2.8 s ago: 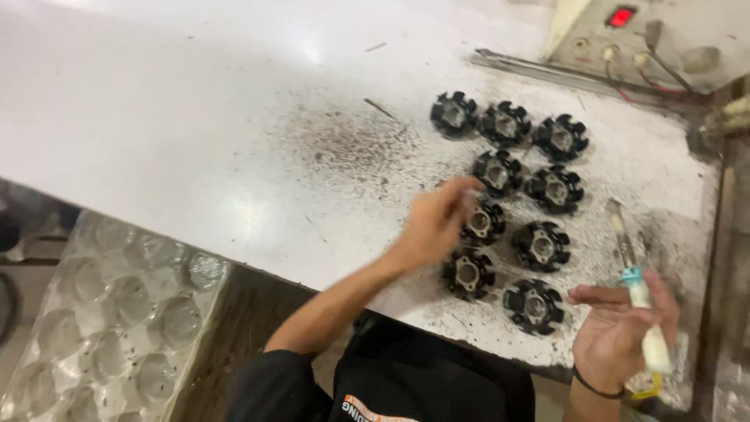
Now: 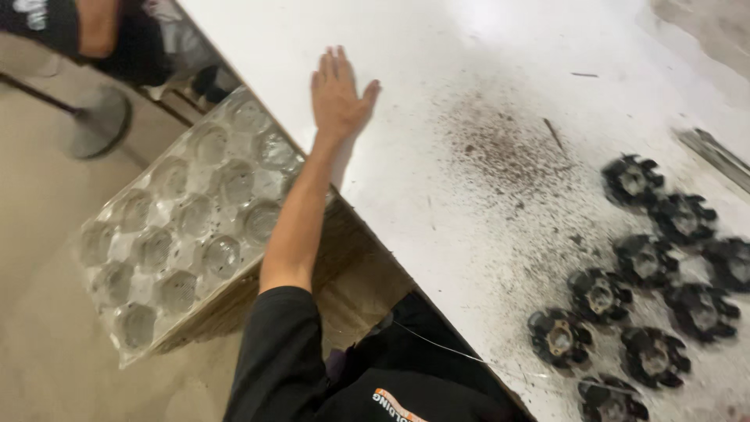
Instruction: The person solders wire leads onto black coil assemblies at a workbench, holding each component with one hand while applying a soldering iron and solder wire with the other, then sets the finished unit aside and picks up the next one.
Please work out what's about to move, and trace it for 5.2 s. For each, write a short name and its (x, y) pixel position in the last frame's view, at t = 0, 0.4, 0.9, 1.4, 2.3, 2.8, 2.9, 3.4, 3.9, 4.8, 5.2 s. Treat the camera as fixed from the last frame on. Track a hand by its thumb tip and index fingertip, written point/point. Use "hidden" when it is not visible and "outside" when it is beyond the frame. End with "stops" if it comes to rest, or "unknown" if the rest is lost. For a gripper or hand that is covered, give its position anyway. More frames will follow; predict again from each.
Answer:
soldering iron with white handle: hidden outside outside outside outside outside outside outside outside (671, 316) (674, 313)
black coil assembly: hidden hidden hidden (460, 95) (593, 224) (606, 226) stops
black coil assembly: hidden hidden hidden (530, 113) (530, 113) (520, 133) (538, 176) (563, 262) stops
black coil assembly: hidden hidden hidden (356, 151) (356, 151) (356, 151) (356, 151) (356, 151) (512, 298) (526, 290) (526, 290)
left hand: (378, 82)/(336, 43) (373, 87)/(335, 48) (371, 88)/(341, 36) (500, 115)/(502, 62) (556, 252)/(576, 223) (516, 160)/(502, 135) (510, 207)/(507, 184) (404, 168)/(374, 143) (479, 299)/(507, 289) (560, 227)/(584, 221) (570, 239)/(584, 232)

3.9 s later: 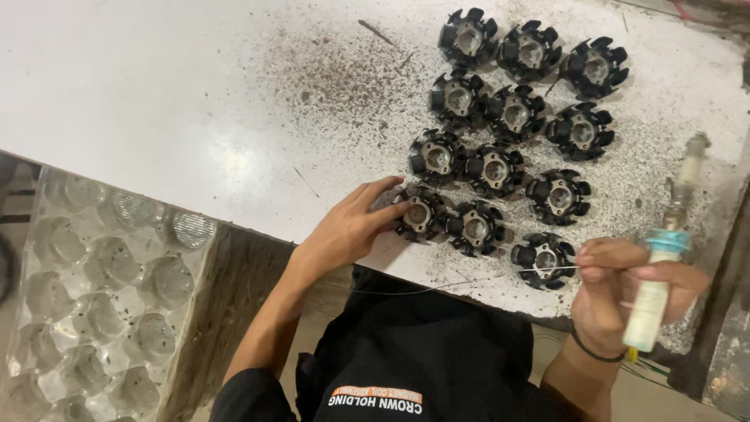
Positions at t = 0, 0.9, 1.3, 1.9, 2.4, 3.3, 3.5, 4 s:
soldering iron with white handle: (666, 246) (550, 149) (551, 145) (534, 126) (553, 169) (521, 208) (511, 199) (521, 284)
thin solder wire: (480, 279) hidden hidden hidden hidden (335, 237) (334, 238) (307, 259)
left hand: (393, 231)/(411, 208) (429, 120)/(444, 102) (444, 126)/(451, 112) (453, 126)/(458, 114) (409, 148)/(414, 137) (429, 202)/(437, 179) (429, 199)/(439, 176) (391, 241)/(406, 221)
right hand: (589, 261)/(637, 264) (554, 151)/(551, 137) (557, 143)/(551, 136) (539, 119)/(536, 118) (569, 163)/(556, 157) (523, 208)/(529, 196) (512, 198)/(520, 184) (527, 287)/(532, 263)

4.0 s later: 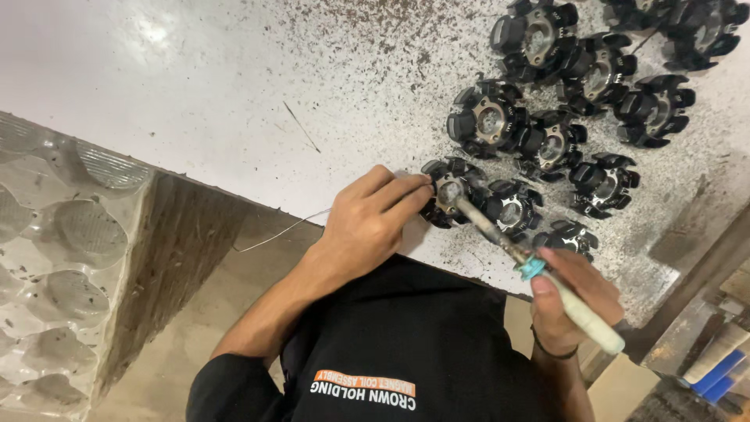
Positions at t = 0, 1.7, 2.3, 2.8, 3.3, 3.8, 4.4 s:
soldering iron with white handle: (534, 270) (580, 230) (543, 197) (509, 192) (508, 179) (503, 171) (496, 178)
thin solder wire: (293, 225) hidden hidden (248, 195) (259, 192) (253, 194) (271, 193)
black coil assembly: hidden outside (395, 46) (408, 118) stops
left hand: (401, 209)/(427, 191) outside (387, 83)/(376, 18) (357, 130)/(377, 114) (377, 136)/(391, 126) (382, 137)/(389, 120) (383, 125)/(392, 112)
right hand: (544, 276)/(550, 247) (596, 245)/(603, 218) (549, 206)/(562, 177) (516, 197)/(525, 174) (521, 179)/(527, 168) (521, 173)/(524, 164) (500, 191)/(510, 160)

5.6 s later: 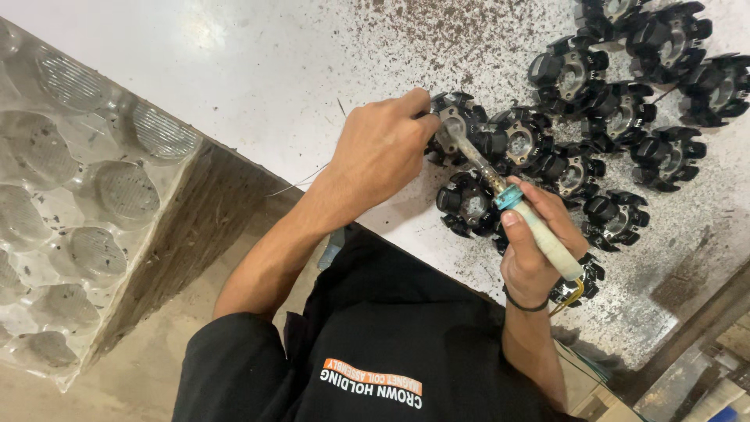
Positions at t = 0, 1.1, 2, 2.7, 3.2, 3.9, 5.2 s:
soldering iron with white handle: (511, 199) (622, 162) (571, 144) (584, 114) (579, 111) (569, 129) (564, 136)
thin solder wire: (305, 179) (333, 58) (302, 137) (326, 137) (322, 136) (325, 141) (297, 174)
black coil assembly: hidden outside (498, 67) stops
left hand: (417, 135)/(426, 131) outside (446, 62)/(472, 51) (466, 79)/(475, 75) (476, 81)/(478, 69) (458, 67)/(472, 61) (467, 64)/(471, 61)
right hand: (505, 216)/(522, 188) (635, 180)/(643, 153) (580, 153)/(590, 134) (603, 100)/(600, 112) (597, 105)/(596, 113) (579, 142)/(587, 118) (569, 148)/(577, 125)

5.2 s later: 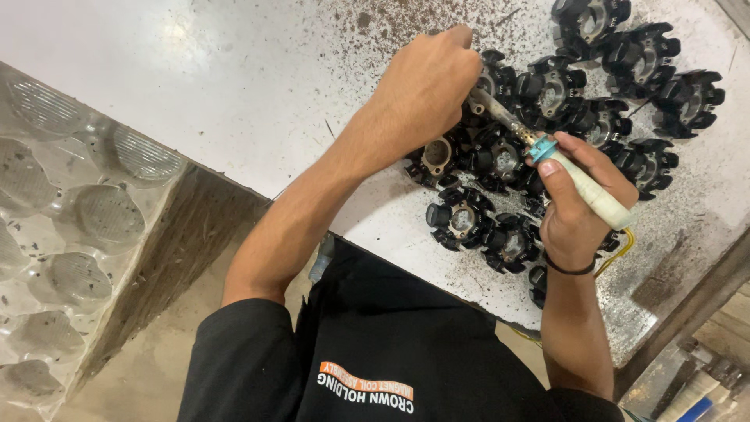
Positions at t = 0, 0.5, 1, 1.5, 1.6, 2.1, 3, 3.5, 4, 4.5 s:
soldering iron with white handle: (545, 150) (546, 148) (656, 171) (595, 248) (593, 255) (566, 262) (492, 293) (487, 291) (468, 294) (490, 264)
thin solder wire: (285, 191) (285, 189) hidden hidden hidden (222, 209) (264, 253) (259, 254) (268, 252) (262, 256)
black coil assembly: hidden hidden hidden outside outside (338, 141) (396, 221) stops
left hand: (450, 80)/(454, 78) (448, 83)/(454, 81) (416, 1)/outside outside (319, 7)/outside (357, 179)/(324, 102) (361, 249)/(374, 237) (370, 253)/(380, 241) (369, 251)/(382, 239) (346, 246)/(363, 229)
right hand: (551, 162)/(558, 139) (554, 161)/(567, 136) (644, 187)/(661, 159) (596, 264)/(616, 246) (594, 268)/(611, 251) (574, 284)/(607, 272) (498, 302)/(507, 280) (490, 298)/(503, 277) (470, 302)/(485, 280) (506, 277)/(505, 252)

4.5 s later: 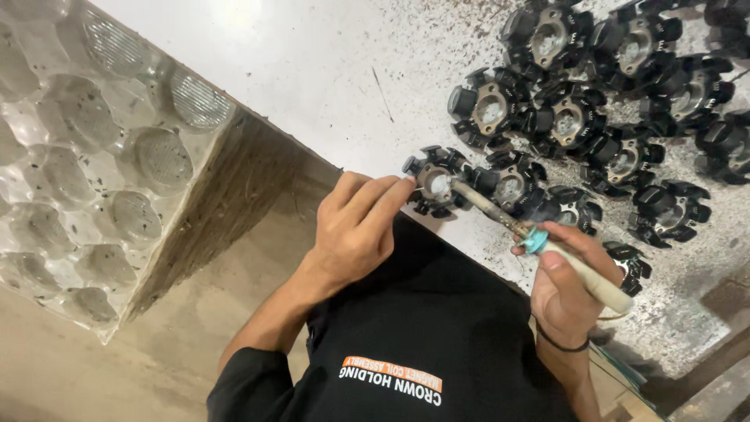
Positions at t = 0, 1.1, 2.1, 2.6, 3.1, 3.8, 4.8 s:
soldering iron with white handle: (537, 241) (520, 241) (519, 247) (737, 115) (733, 54) (667, 33) outside
thin solder wire: (299, 202) (304, 217) (309, 219) hidden hidden (371, 38) (384, 50)
left hand: (383, 202)/(402, 183) (407, 217)/(418, 192) (410, 208)/(415, 191) (328, 87)/(347, 91) outside outside outside
right hand: (553, 257)/(555, 229) (529, 258)/(529, 229) (529, 266)/(534, 236) outside outside (680, 45)/(705, 19) outside

